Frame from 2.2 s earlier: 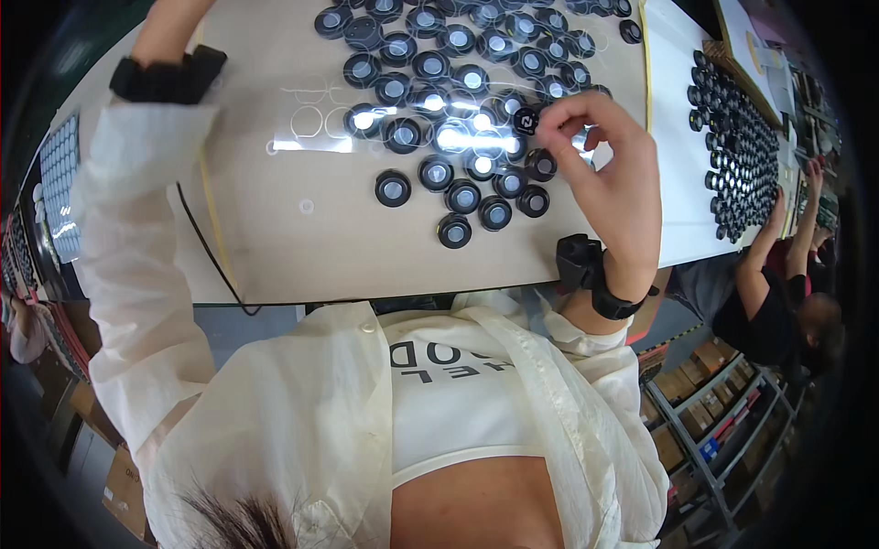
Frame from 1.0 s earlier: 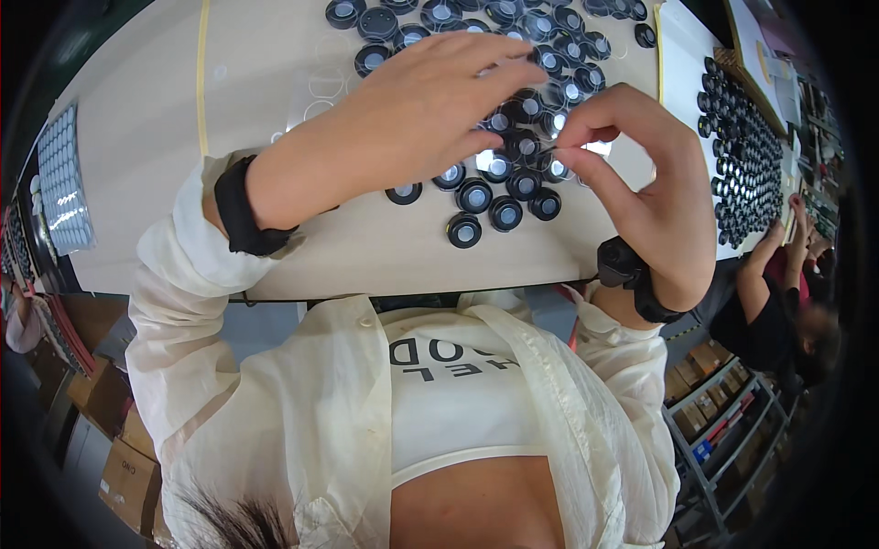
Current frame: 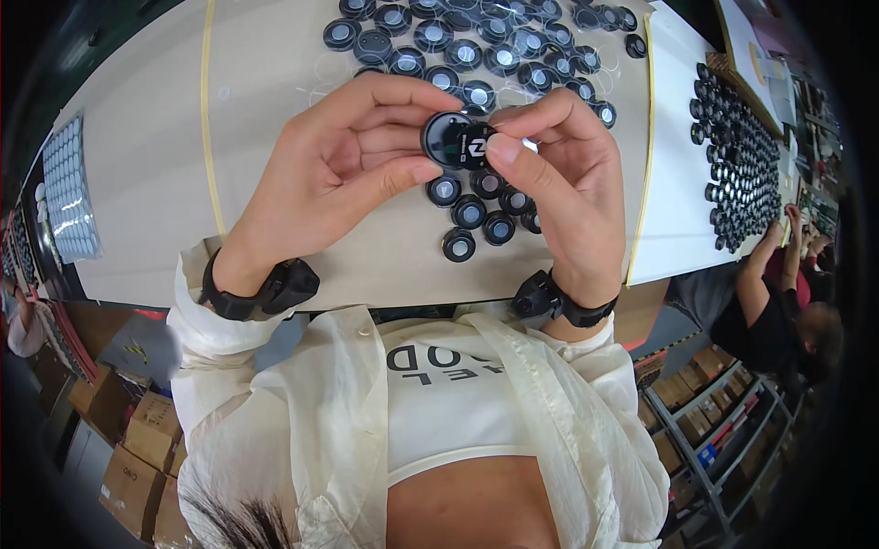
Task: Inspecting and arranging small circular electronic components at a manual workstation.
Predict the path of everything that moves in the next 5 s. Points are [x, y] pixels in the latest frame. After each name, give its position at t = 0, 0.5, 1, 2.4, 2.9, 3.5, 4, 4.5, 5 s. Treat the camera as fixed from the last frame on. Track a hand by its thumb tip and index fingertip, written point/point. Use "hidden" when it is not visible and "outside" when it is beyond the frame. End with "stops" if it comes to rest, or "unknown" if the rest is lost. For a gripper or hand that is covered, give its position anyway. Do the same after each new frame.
clear sticker backing sheet: [433, 69] [433, 69] [433, 69] [433, 69] [463, 101] [461, 104] [452, 112] [468, 99] [468, 99]
round black logo sticker: hidden hidden hidden [561, 149] [560, 148] [565, 148] [595, 195] [539, 182] [499, 138]
black round component: [459, 246] [459, 246] [459, 246] [459, 246] [459, 246] [459, 246] [459, 246] [462, 196] [465, 127]
left hand: [429, 173]/[440, 98] [433, 169]/[451, 98] [431, 162]/[448, 97] outside [513, 141]/[556, 100] [517, 141]/[564, 101] [540, 155]/[572, 128] [454, 259]/[463, 237] [457, 170]/[475, 89]
right hand: [495, 154]/[505, 130] [485, 147]/[490, 129] [480, 139]/[487, 125] [587, 150]/[589, 124] [573, 145]/[571, 132] [575, 135]/[574, 128] [605, 200]/[616, 186] [548, 190]/[557, 173] [519, 142]/[522, 106]

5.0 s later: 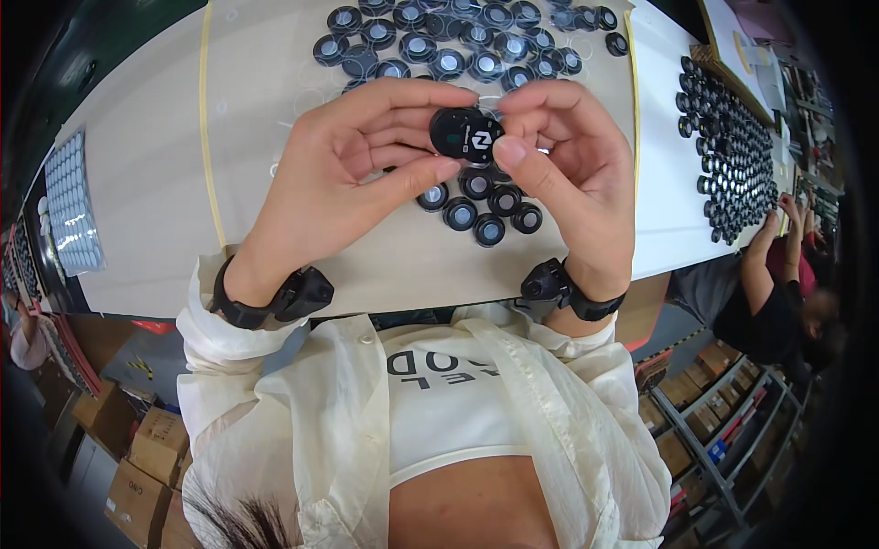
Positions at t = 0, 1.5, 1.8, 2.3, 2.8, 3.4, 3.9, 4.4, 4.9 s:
clear sticker backing sheet: [426, 71] [426, 71] [426, 71] [426, 71] [440, 85] [456, 101] [422, 78] stops
round black logo sticker: [482, 140] [441, 119] hidden hidden hidden hidden hidden hidden hidden
round black logo sticker: hidden hidden hidden [573, 120] [572, 123] [607, 184] [520, 157] [492, 154] [459, 134]
black round component: [450, 132] [432, 121] hidden hidden hidden hidden hidden hidden hidden
black round component: [433, 195] [433, 195] [433, 195] [433, 195] [433, 195] [433, 195] [433, 173] [434, 143] [439, 129]
left hand: [445, 173]/[459, 96] [427, 151]/[441, 94] outside [487, 59]/[526, 29] unknown
right hand: [501, 142]/[502, 108] [471, 154]/[460, 117] [581, 146]/[589, 92] [590, 132]/[594, 101] [578, 120]/[575, 105] [623, 190]/[637, 175] [528, 170]/[536, 148] [504, 152]/[509, 130] [479, 130]/[477, 101]

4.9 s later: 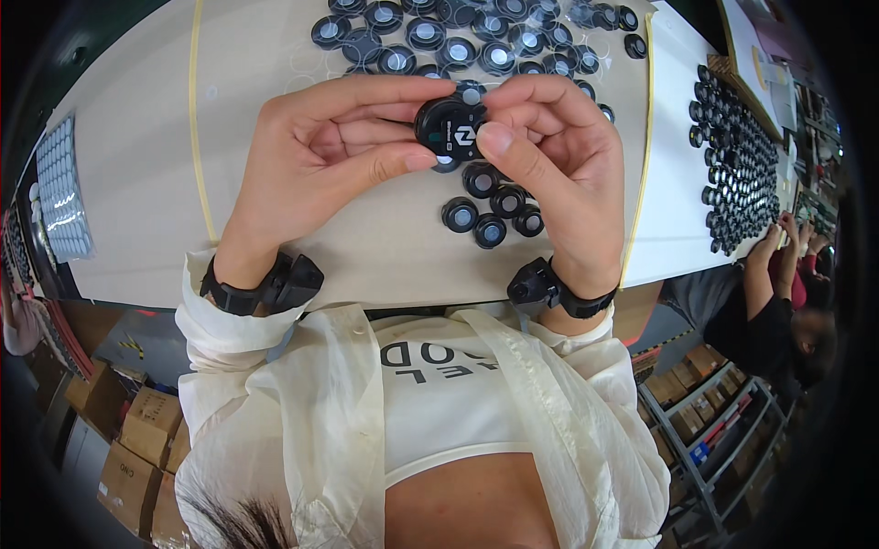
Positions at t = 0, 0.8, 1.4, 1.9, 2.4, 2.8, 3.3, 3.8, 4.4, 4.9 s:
clear sticker backing sheet: [426, 69] [426, 69] [426, 69] [426, 69] [446, 98] [442, 102] [439, 105] [420, 71] stops
round black logo sticker: [461, 135] [451, 126] [445, 96] hidden hidden hidden hidden hidden hidden hidden
round black logo sticker: hidden hidden hidden [573, 149] [571, 149] [573, 154] [599, 188] [519, 163] [464, 133] [462, 130]
black round component: [439, 126] [440, 125] [434, 97] hidden hidden hidden hidden hidden hidden hidden
black round component: [460, 214] [460, 214] [460, 214] [460, 214] [460, 214] [460, 214] [460, 214] [455, 190] [445, 129] [451, 128]
left hand: [417, 158]/[436, 87] [421, 155]/[432, 93] [423, 124]/[431, 64] outside [510, 155]/[559, 113] [512, 150]/[558, 112] [523, 148]/[579, 112] [440, 220]/[473, 156] [433, 163]/[445, 86] unknown
right hand: [484, 131]/[483, 99] [462, 127]/[467, 103] [465, 114]/[468, 76] [585, 141]/[584, 117] [584, 143]/[581, 122] [587, 143]/[584, 136] [611, 203]/[623, 188] [535, 170]/[544, 140] [492, 139]/[498, 116] [487, 134]/[492, 116]

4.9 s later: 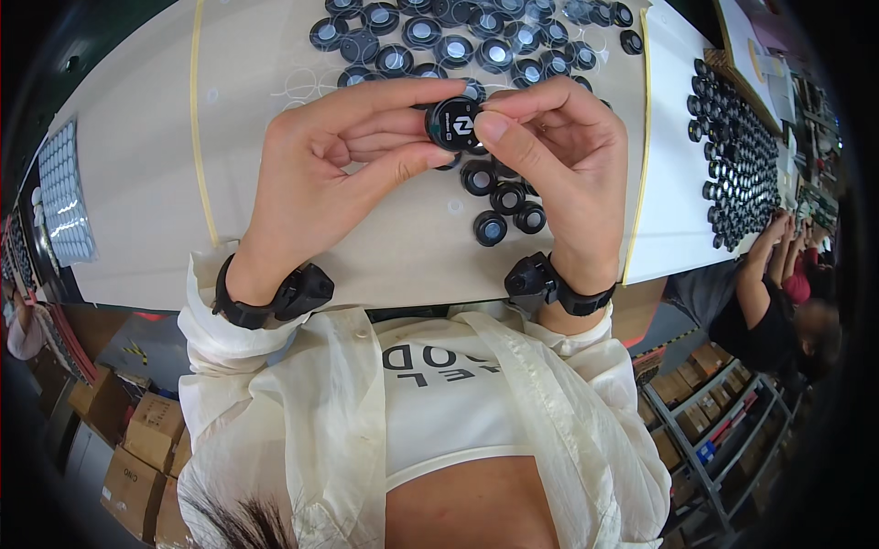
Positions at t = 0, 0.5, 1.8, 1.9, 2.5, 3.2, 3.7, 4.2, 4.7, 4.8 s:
clear sticker backing sheet: [419, 69] [419, 69] [354, 74] [285, 80] [237, 265] hidden hidden hidden hidden hidden
full sheet of round stickers: [65, 192] [65, 192] [65, 192] [65, 192] [65, 192] [60, 205] [58, 199] [49, 208] [131, 227] [147, 214]
right hand: [485, 128]/[490, 111] [469, 124]/[474, 113] [591, 144]/[603, 106] [593, 143]/[604, 106] [583, 133]/[596, 64] [528, 155]/[530, 78] [559, 177]/[560, 93] [501, 346]/[457, 210] [226, 207]/[143, 148] [254, 182]/[200, 148]

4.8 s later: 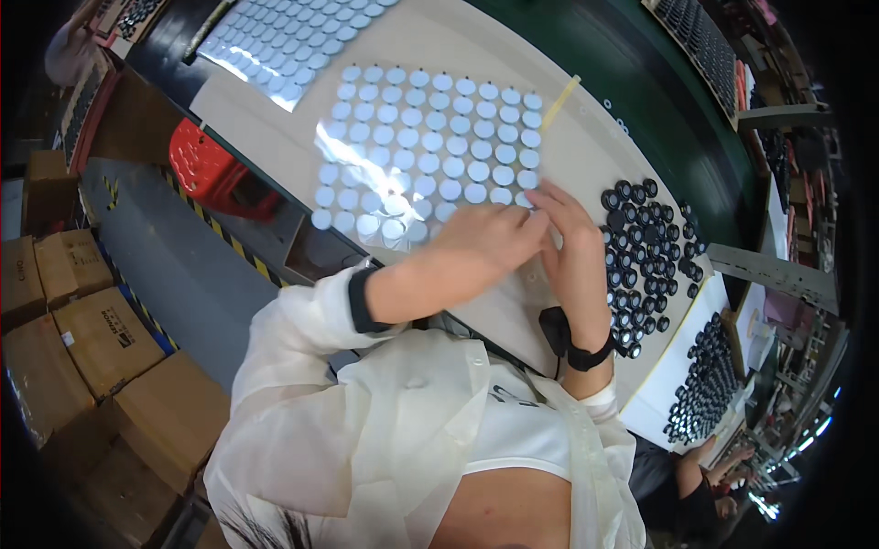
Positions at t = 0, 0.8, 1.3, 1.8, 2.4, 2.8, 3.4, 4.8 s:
full sheet of round stickers: [426, 151] [480, 139] [465, 164] [479, 172] [478, 168] [485, 154] [563, 160] [764, 352]
bunch of black round components: hidden hidden hidden hidden hidden hidden [722, 343] [658, 338]
left hand: [519, 244]/[527, 223] [437, 216]/[459, 198] [434, 195]/[421, 187] [422, 196]/[451, 190] [436, 181]/[497, 208] [422, 178]/[468, 200] [367, 168]/[411, 144] [611, 72]/[604, 57]
right hand: [537, 232]/[539, 185] [522, 226]/[513, 201] [526, 205]/[525, 198] [526, 210]/[554, 120] [519, 210]/[549, 118] [521, 209]/[553, 121] [530, 203]/[529, 199] [641, 343]/[679, 330]

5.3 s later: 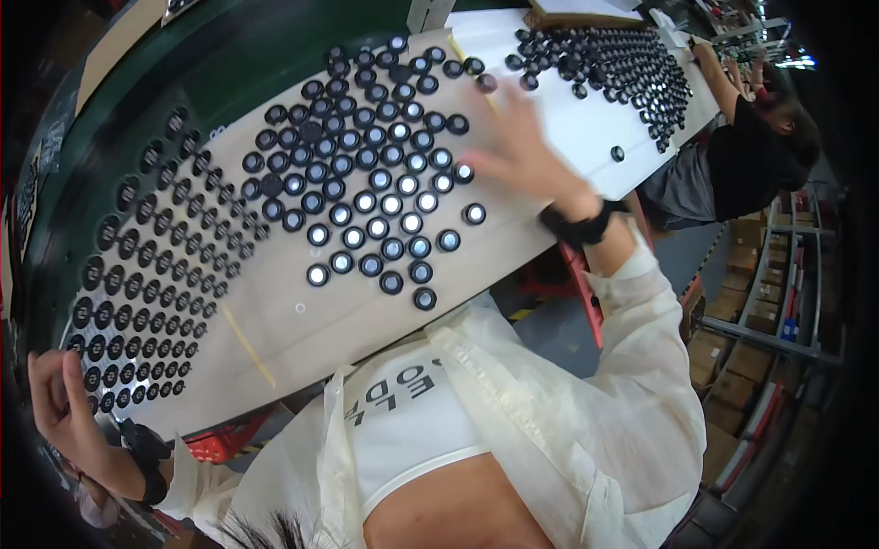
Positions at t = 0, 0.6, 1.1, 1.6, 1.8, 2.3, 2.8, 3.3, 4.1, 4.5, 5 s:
full sheet of round stickers: [158, 274] [145, 242] [141, 265] [151, 254] [164, 250] [134, 284] [152, 259] [140, 290] [144, 297] [120, 302] [207, 229]
bunch of black round components: [593, 75] [593, 75] [574, 77] [493, 102] [458, 115] [456, 129] [456, 129] [456, 129] [456, 129] [456, 129] hidden
bunch of black round components: hidden hidden hidden [545, 45] [545, 45] [545, 45] [545, 45] [519, 46] [469, 64] [454, 77] [461, 118]
black round component: hidden hidden hidden [581, 150] [581, 150] [581, 150] [502, 186] [514, 176] hidden hidden hidden
left hand: [70, 352]/[73, 361] [56, 356]/[54, 351] [61, 375]/[61, 374] [65, 363]/[65, 367] [75, 359]/[74, 362] [63, 388]/[67, 391] [71, 383]/[69, 383] [70, 407]/[68, 400] [84, 430]/[77, 421] [84, 441]/[57, 417] unknown
right hand: [474, 160]/[486, 91] [503, 173]/[525, 117] [576, 66]/[585, 48] [491, 119]/[498, 75] [452, 142]/[453, 85] [598, 128]/[599, 101] [489, 148]/[494, 91] [529, 52]/[535, 34] [470, 63]/[468, 25] [463, 98]/[450, 54] [443, 161]/[420, 122]

